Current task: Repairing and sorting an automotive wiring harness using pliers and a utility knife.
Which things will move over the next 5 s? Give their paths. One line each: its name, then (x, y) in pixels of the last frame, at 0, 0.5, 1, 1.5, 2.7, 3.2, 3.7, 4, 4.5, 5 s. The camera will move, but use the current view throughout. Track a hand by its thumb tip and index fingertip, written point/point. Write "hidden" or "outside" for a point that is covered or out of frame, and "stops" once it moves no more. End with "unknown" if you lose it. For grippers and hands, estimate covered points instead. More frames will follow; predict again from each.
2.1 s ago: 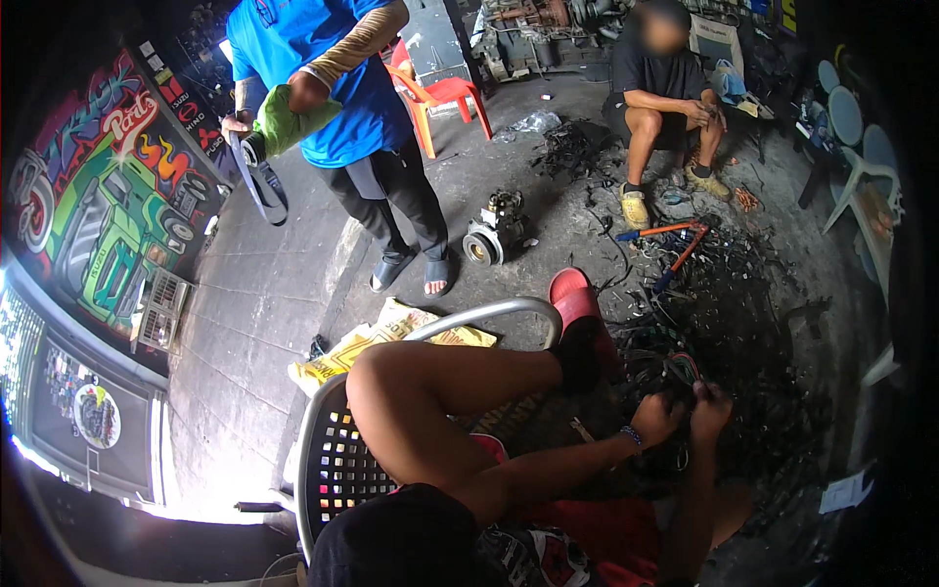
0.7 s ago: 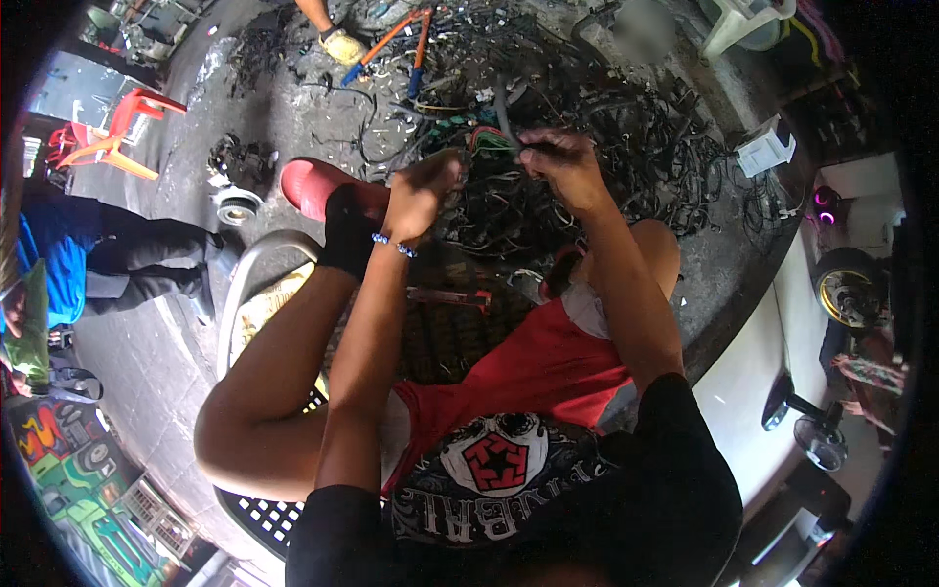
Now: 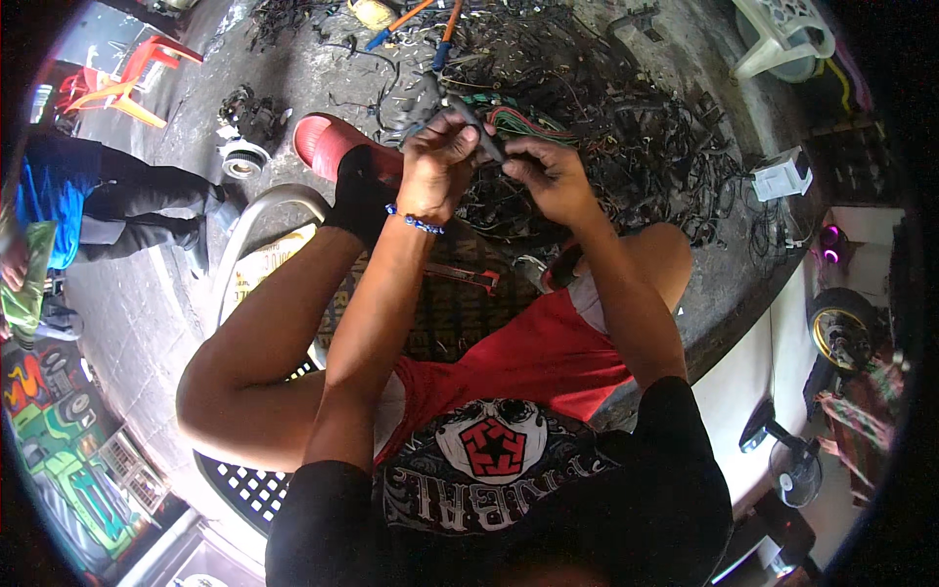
black wiring harness with colored wires: (481, 129) (490, 124) (484, 133) (469, 127) (451, 118) (465, 118) (471, 123) (454, 117) (478, 114) (482, 117)
red and black utility knife: (461, 274) (461, 274) (461, 274) (444, 270) (477, 162) (460, 162) (511, 130) (509, 143) (474, 154) (472, 160)
left hand: (468, 128)/(471, 119) (484, 132)/(484, 128) (450, 120)/(446, 107) (433, 123)/(433, 143) (413, 141)/(410, 136) (421, 146)/(425, 145) (425, 146)/(430, 149) (422, 138)/(423, 149) (442, 138)/(441, 146) (443, 140)/(444, 149)
right hand: (502, 172)/(502, 154) (508, 159)/(508, 151) (518, 149)/(507, 152) (476, 275)/(476, 241) (473, 201)/(484, 163) (471, 186)/(480, 157) (516, 166)/(522, 156) (518, 161)/(522, 136) (490, 183)/(492, 157) (478, 187)/(473, 160)

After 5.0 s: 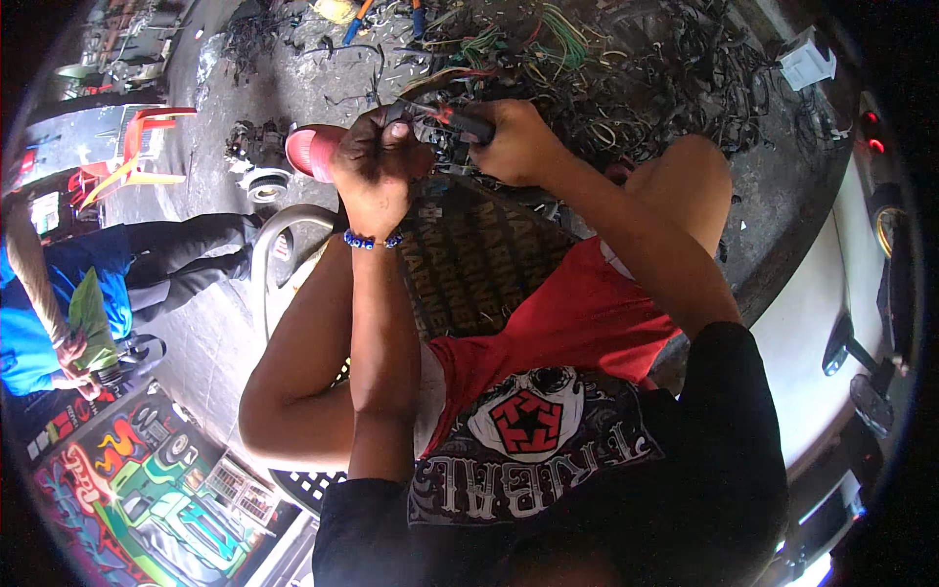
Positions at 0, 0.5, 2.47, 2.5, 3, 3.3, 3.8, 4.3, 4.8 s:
black wiring harness with colored wires: (437, 79) (429, 81) (470, 106) (473, 104) (470, 103) (468, 109) (466, 99) (479, 107) (476, 121)
red and black utility knife: (459, 122) (517, 62) (505, 69) (509, 68) (510, 67) (502, 72) (510, 61) (535, 54) (498, 59)
left hand: (405, 118)/(411, 126) (380, 122)/(390, 131) (457, 135)/(465, 131) (457, 133)/(466, 130) (460, 127)/(467, 130) (453, 139)/(456, 138) (437, 120)/(462, 134) (456, 130)/(463, 131) (470, 143)/(466, 141)
right hand: (478, 146)/(465, 121) (526, 94)/(530, 66) (473, 107)/(469, 113) (473, 106)/(469, 112) (482, 97)/(479, 102) (476, 107)/(475, 115) (483, 98)/(474, 97) (490, 72)/(489, 70) (467, 105)/(478, 99)

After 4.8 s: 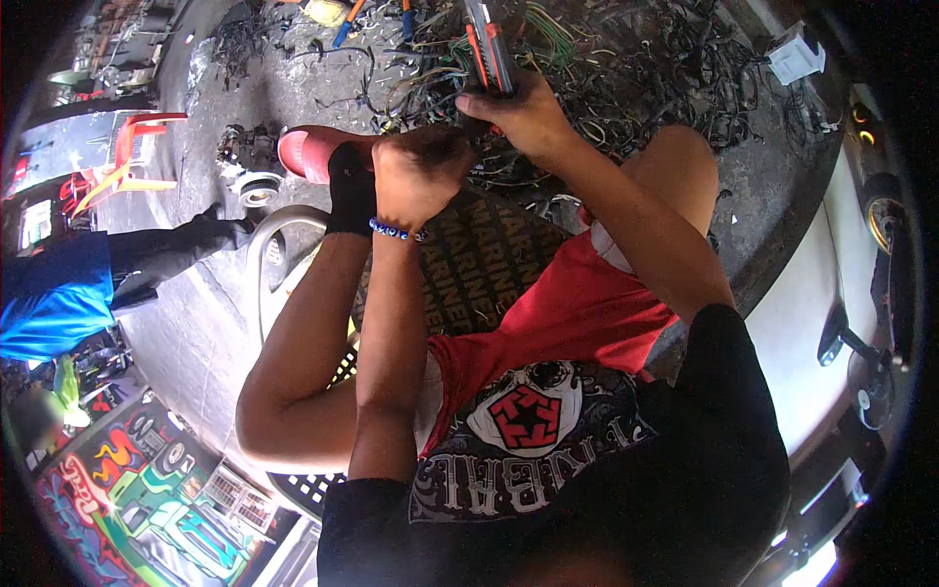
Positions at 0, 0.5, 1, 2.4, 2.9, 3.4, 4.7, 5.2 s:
black wiring harness with colored wires: (467, 120) (480, 120) (500, 123) (525, 92) (522, 84) (477, 78) (423, 68) (460, 88)
red and black utility knife: (489, 59) (495, 59) (540, 51) (568, 25) (570, 20) (544, 31) (479, 96) (559, 2)
left hand: (461, 142)/(457, 141) (470, 150)/(470, 144) (486, 143)/(491, 128) (495, 113)/(499, 107) (515, 141)/(521, 118) (453, 143)/(467, 134) (428, 119)/(437, 134) (452, 129)/(457, 137)
right hand: (457, 105)/(468, 99) (471, 107)/(469, 94) (516, 90)/(511, 77) (540, 51)/(529, 41) (553, 39)/(542, 34) (509, 44)/(504, 44) (507, 106)/(496, 86) (559, 54)/(568, 42)

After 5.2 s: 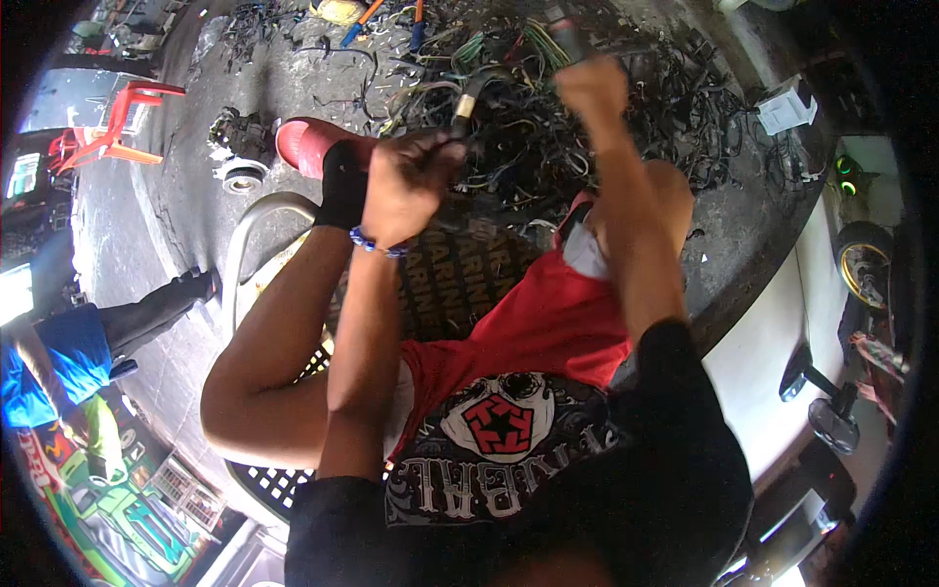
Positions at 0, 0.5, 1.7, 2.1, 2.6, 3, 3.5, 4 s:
black wiring harness with colored wires: (467, 103) (430, 84) (431, 87) (476, 115) (415, 88) (422, 97) (411, 82) (430, 82)
red and black utility knife: (566, 37) (477, 119) (471, 122) (538, 53) (469, 120) (475, 114) (484, 107) (468, 123)
left hand: (454, 140)/(456, 148) (424, 128)/(431, 136) (427, 136)/(427, 140) (452, 147)/(447, 153) (414, 128)/(412, 135) (421, 136)/(422, 132) (413, 127)/(415, 129) (430, 133)/(432, 132)
right hand: (558, 85)/(567, 75) (496, 131)/(488, 110) (492, 139)/(483, 110) (540, 98)/(547, 86) (487, 141)/(482, 108) (500, 120)/(493, 97) (498, 128)/(490, 100) (487, 140)/(477, 112)

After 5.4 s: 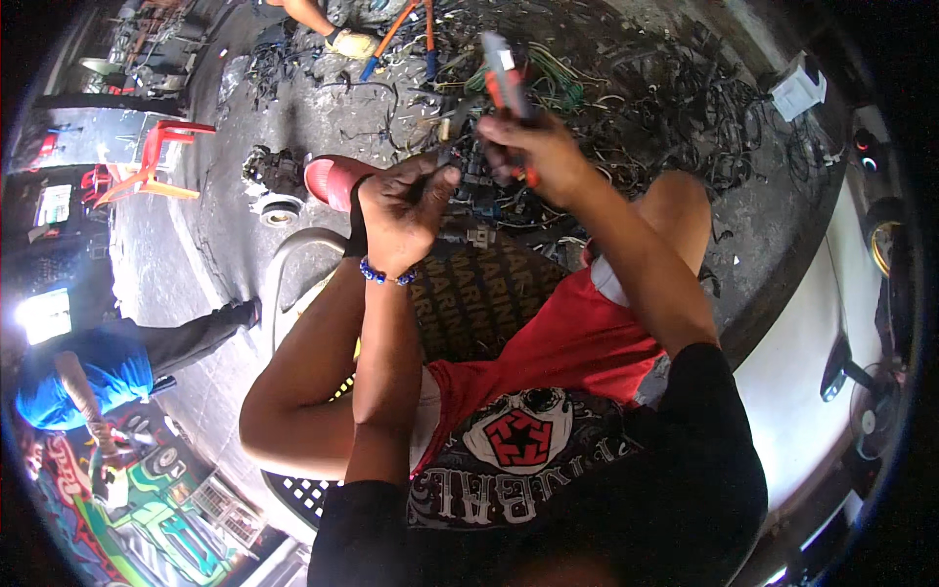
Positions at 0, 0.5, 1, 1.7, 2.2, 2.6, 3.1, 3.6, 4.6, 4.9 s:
black wiring harness with colored wires: (452, 129) (472, 136) (474, 141) (523, 169) (481, 138) (488, 137) (471, 146) (433, 139) (415, 116) (425, 127)
red and black utility knife: (508, 97) (527, 93) (526, 94) (546, 80) (557, 78) (566, 74) (515, 83) (496, 115) (503, 128) (477, 141)
left hand: (447, 171)/(448, 176) (463, 164)/(458, 157) (460, 161)/(461, 170) (459, 180)/(460, 183) (426, 151)/(467, 151) (453, 160)/(480, 163) (464, 181)/(458, 175) (450, 177)/(444, 169) (411, 175)/(400, 172) (427, 186)/(424, 170)
right hand: (490, 119)/(494, 125) (483, 117)/(481, 114) (488, 132)/(487, 124) (515, 131)/(503, 119) (525, 88)/(516, 83) (528, 84)/(527, 76) (485, 117)/(497, 112) (492, 140)/(502, 126) (537, 132)/(526, 109) (522, 149)/(503, 123)

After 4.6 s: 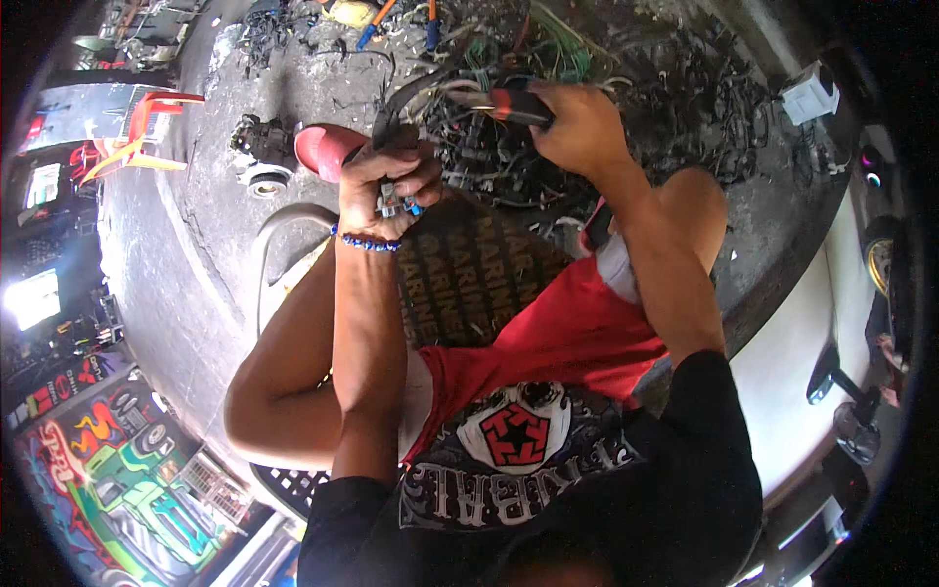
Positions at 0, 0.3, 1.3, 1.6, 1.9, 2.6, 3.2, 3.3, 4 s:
black wiring harness with colored wires: (415, 88) (425, 100) (434, 101) (428, 98) (387, 99) (418, 102) (393, 97) (394, 98) (411, 106)
red and black utility knife: (509, 106) (480, 117) (480, 118) (474, 109) (474, 121) (466, 120) (469, 117) (464, 124) (523, 67)
left hand: (408, 153)/(395, 148) (425, 165)/(422, 147) (432, 155)/(438, 169) (426, 172)/(422, 174) (362, 160)/(360, 146) (419, 161)/(428, 153) (384, 162)/(367, 169) (386, 162)/(368, 169) (401, 180)/(416, 169)
right hand: (545, 113)/(535, 87) (529, 129)/(509, 100) (522, 126)/(504, 102) (528, 115)/(524, 100) (525, 129)/(514, 101) (517, 130)/(499, 100) (515, 129)/(506, 103) (510, 131)/(502, 106) (558, 101)/(550, 86)

